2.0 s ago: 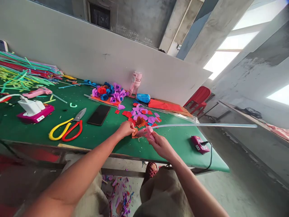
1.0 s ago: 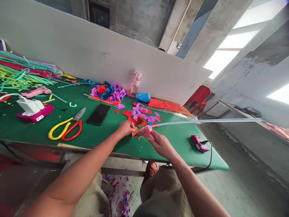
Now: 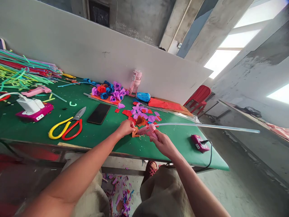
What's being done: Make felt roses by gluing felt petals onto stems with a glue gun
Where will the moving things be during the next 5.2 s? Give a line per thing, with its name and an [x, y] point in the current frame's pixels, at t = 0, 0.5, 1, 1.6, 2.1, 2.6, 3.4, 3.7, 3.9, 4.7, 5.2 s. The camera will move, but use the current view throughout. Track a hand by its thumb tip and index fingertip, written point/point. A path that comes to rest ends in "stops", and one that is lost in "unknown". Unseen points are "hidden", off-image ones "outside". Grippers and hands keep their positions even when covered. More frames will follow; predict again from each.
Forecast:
pink hot glue gun: [149, 131] [149, 131] [148, 131] [150, 132] [151, 131] [150, 132] [151, 132] [151, 132] [154, 131] [147, 133] [154, 132]

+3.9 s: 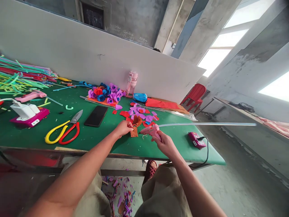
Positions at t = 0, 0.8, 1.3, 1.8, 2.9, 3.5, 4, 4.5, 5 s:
pink hot glue gun: [152, 131] [144, 132] [151, 132] [164, 130] [167, 133] stops
brown felt rose: [137, 121] [137, 122] [136, 121] [132, 114] [135, 115] [137, 117] [138, 112] [145, 119] [145, 116]
brown felt petal: [134, 133] [134, 133] [134, 133] [134, 133] [140, 129] [141, 130] [153, 120] [157, 120] [158, 120]
left hand: [133, 130]/[131, 129] [132, 130]/[131, 130] [133, 130]/[131, 129] [137, 125]/[132, 123] [138, 125]/[134, 125] [140, 127]/[136, 125] [138, 118]/[136, 120] [141, 121]/[140, 123] [144, 124]/[142, 126]
right hand: [153, 137]/[153, 139] [145, 138]/[146, 139] [152, 138]/[153, 140] [165, 134]/[163, 135] [147, 120]/[140, 127] [144, 125]/[139, 130] [155, 119]/[151, 123] [159, 119]/[153, 122] [160, 120]/[154, 122]

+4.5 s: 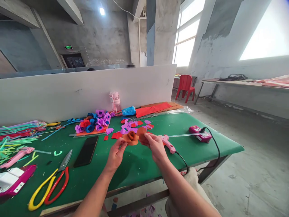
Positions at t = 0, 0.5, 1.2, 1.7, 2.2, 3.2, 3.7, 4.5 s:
brown felt rose: [131, 138] [131, 135] [133, 136] [136, 136] [136, 136] [135, 138] [136, 140] [132, 136]
brown felt petal: [142, 134] [144, 134] [140, 135] [139, 139] [139, 140] hidden hidden hidden
left hand: [128, 143]/[128, 144] [132, 144]/[131, 146] [135, 146]/[134, 148] [138, 146]/[137, 149] [137, 146]/[136, 149] [134, 146]/[136, 149] [133, 147]/[135, 149] [134, 146]/[137, 145]
right hand: [144, 133]/[141, 137] [146, 133]/[143, 137] [143, 135]/[140, 142] [142, 136]/[137, 141] [141, 136]/[136, 141] [140, 139]/[136, 139] [139, 142]/[135, 139] [136, 141]/[133, 142]

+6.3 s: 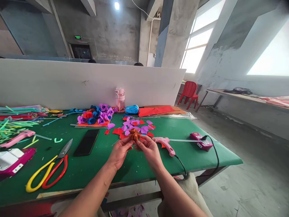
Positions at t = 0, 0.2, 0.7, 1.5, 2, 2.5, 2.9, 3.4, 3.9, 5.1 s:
left hand: [134, 141]/[136, 137] [134, 141]/[135, 136] [135, 141]/[135, 136] [131, 140]/[132, 141] [129, 138]/[127, 138] [133, 140]/[133, 140] [131, 141]/[132, 142] [136, 142]/[137, 139] [137, 141]/[136, 137] [134, 140]/[133, 138]

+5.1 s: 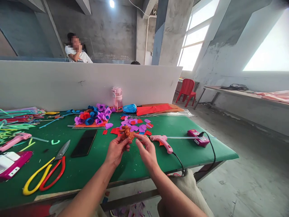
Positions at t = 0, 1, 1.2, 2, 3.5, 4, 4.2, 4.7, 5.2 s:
pink hot glue gun: [163, 141] [161, 141] [160, 136] [146, 140] [139, 146] stops
brown felt rose: [127, 133] [123, 138] [121, 138] [121, 138] [125, 140] stops
left hand: [131, 139]/[130, 137] [125, 145]/[125, 144] [122, 144]/[122, 143] [122, 144]/[123, 143] [127, 149]/[127, 148] stops
right hand: [136, 141]/[134, 136] [163, 146]/[167, 147] [162, 142]/[166, 141] [147, 147]/[142, 146] [139, 156]/[138, 149] [139, 157]/[138, 151] [139, 157]/[138, 151] [139, 156]/[139, 151] [139, 156]/[139, 149]

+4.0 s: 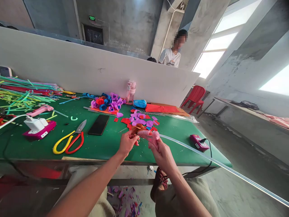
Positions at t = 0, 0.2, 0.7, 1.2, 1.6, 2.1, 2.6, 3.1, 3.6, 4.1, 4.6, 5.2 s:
pink hot glue gun: [151, 136] [151, 136] [151, 136] [151, 136] [151, 137] [152, 137] [151, 137] [152, 137] [156, 137] [167, 135] [157, 136] [156, 137]
right hand: [151, 144]/[149, 140] [151, 144]/[149, 139] [151, 144]/[150, 140] [151, 143]/[150, 138] [151, 144]/[150, 139] [152, 144]/[151, 140] [150, 144]/[150, 141] [151, 144]/[150, 141] [155, 143]/[153, 143] [165, 140]/[162, 143] [156, 142]/[154, 139] [155, 143]/[154, 139]

